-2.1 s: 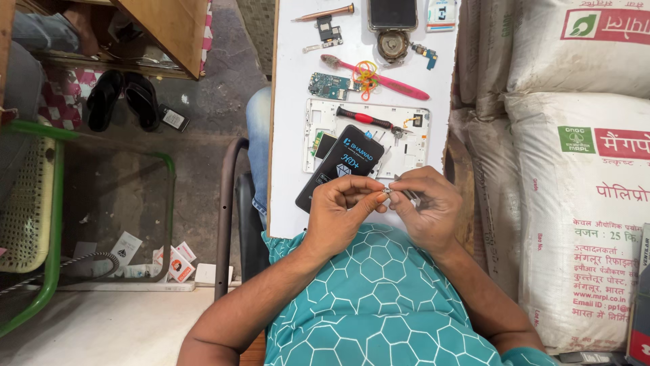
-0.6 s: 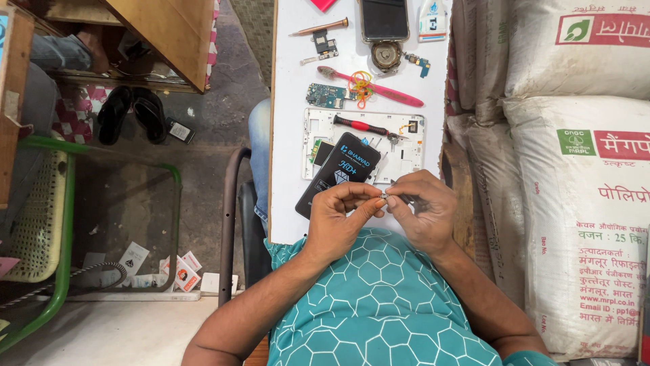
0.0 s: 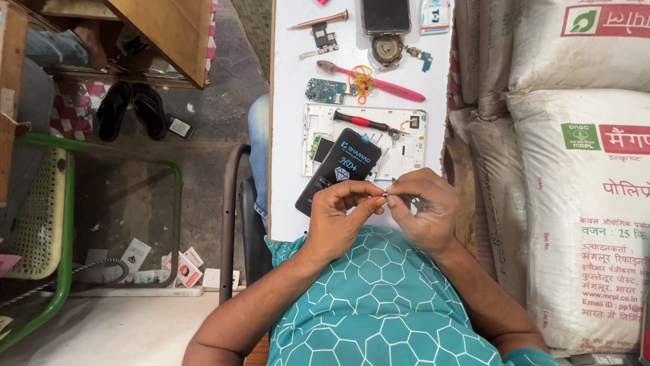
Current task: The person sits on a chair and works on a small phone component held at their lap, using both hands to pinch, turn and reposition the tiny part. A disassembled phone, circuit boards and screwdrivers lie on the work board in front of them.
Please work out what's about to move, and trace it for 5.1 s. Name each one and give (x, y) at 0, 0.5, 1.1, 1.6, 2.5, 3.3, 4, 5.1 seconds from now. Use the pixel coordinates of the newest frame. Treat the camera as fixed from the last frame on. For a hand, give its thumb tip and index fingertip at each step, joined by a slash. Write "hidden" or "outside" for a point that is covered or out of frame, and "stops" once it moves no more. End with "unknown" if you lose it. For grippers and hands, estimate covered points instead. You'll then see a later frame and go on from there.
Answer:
tiny phone component: (385, 194) (390, 203) (391, 206) (386, 204) (379, 185) (376, 189) (369, 188) (375, 187)
thin metal blade tool: (402, 199) hidden hidden hidden (398, 197) (402, 190) (391, 186) (389, 189)
left hand: (381, 203)/(383, 193) (383, 210)/(388, 197) (387, 214)/(388, 201) (378, 208)/(380, 197) (371, 195)/(375, 182) (370, 195)/(367, 182) (365, 197)/(361, 182) (369, 193)/(365, 180)
right hand: (389, 197)/(392, 190) (392, 200)/(399, 196) (390, 208)/(399, 202) (388, 198)/(393, 198) (379, 197)/(382, 183) (391, 192)/(388, 180) (390, 195)/(388, 186) (384, 191)/(383, 181)

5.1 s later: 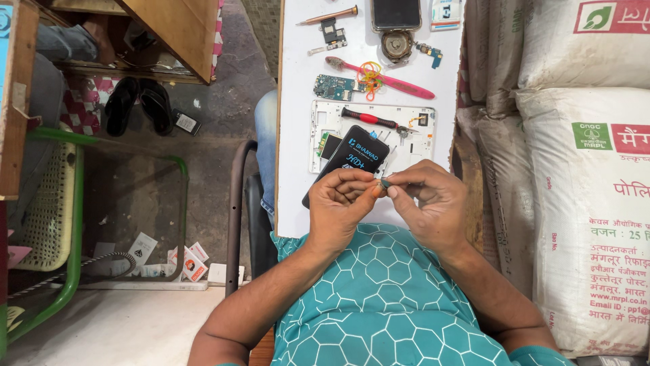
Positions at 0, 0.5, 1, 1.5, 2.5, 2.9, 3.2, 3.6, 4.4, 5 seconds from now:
right hand: (391, 189)/(390, 179) (391, 191)/(392, 181) (388, 193)/(393, 187) (394, 191)/(397, 180) (391, 191)/(394, 182) (396, 191)/(397, 181) (396, 192)/(397, 182) (405, 180)/(407, 174) (393, 185)/(394, 175) (390, 187)/(392, 178)

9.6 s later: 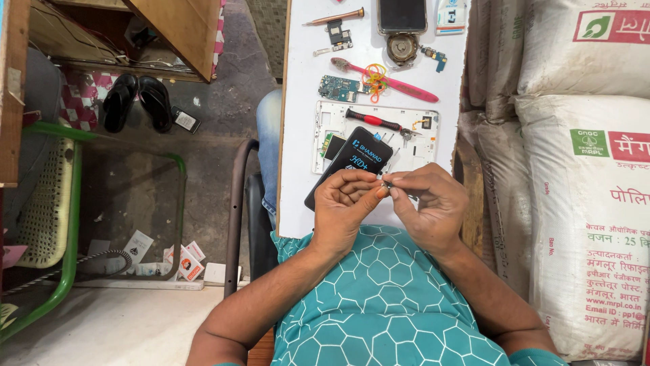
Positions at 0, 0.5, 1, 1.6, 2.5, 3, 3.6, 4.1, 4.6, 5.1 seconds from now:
tiny phone component: (385, 184) (385, 185) (383, 179) (381, 170) (391, 150) (390, 166) (395, 171) (394, 171) (397, 172) (397, 176)
thin metal blade tool: (402, 192) (402, 193) (398, 189) (395, 182) (406, 162) (407, 176) (413, 182) stops
left hand: (379, 193)/(374, 179) (381, 195)/(375, 181) (378, 188)/(374, 176) (377, 177)/(371, 168) (387, 158)/(383, 146) (385, 173)/(378, 159) (388, 179)/(381, 164) (387, 178)/(383, 163) (391, 181)/(386, 165) (391, 185)/(386, 170)
right hand: (394, 191)/(397, 182) (394, 190)/(394, 181) (392, 189)/(393, 179) (387, 179)/(388, 170) (399, 158)/(402, 149) (402, 173)/(403, 166) (405, 178)/(409, 167) (405, 178)/(409, 165) (405, 181)/(408, 168) (404, 181)/(407, 172)

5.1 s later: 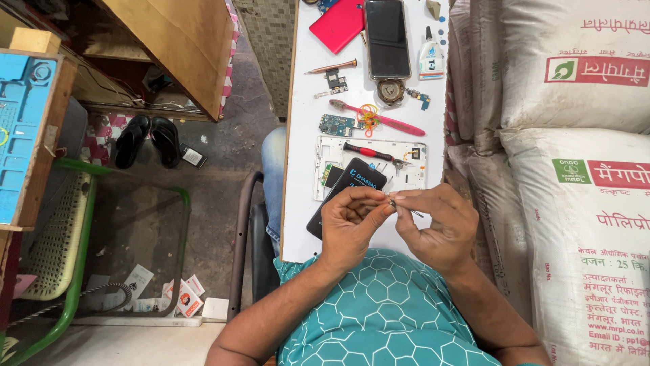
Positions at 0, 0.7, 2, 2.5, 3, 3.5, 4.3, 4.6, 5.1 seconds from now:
tiny phone component: (392, 202) (392, 202) (389, 192) (389, 191) (391, 190) (384, 190) (384, 199) stops
thin metal blade tool: (408, 209) (408, 210) (405, 203) (404, 202) (406, 201) (404, 182) (393, 191) stops
left hand: (387, 211)/(382, 197) (387, 211)/(382, 198) (385, 199)/(381, 188) (384, 197)/(380, 187) (385, 196)/(381, 186) (380, 195)/(377, 184) (376, 201)/(380, 191) stops
right hand: (399, 206)/(401, 198) (399, 207)/(402, 198) (398, 199)/(399, 188) (396, 196)/(397, 186) (397, 196)/(399, 187) (406, 188)/(411, 171) (395, 200)/(397, 187) stops

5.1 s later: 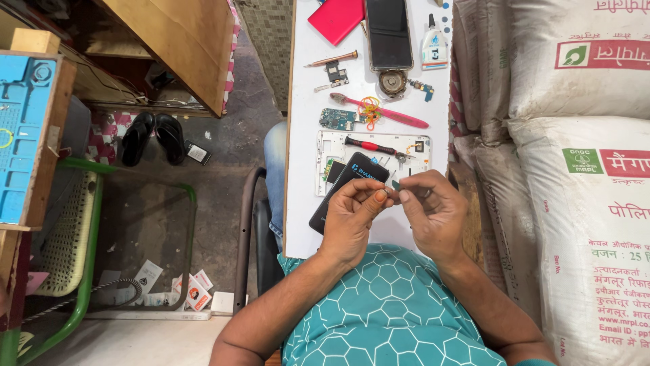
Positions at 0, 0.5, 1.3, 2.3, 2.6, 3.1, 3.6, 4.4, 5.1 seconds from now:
thin metal blade tool: (400, 184) (403, 190) (399, 198) (401, 204) stops
right hand: (403, 193)/(403, 183) (403, 193)/(399, 188) (399, 201)/(402, 192) stops

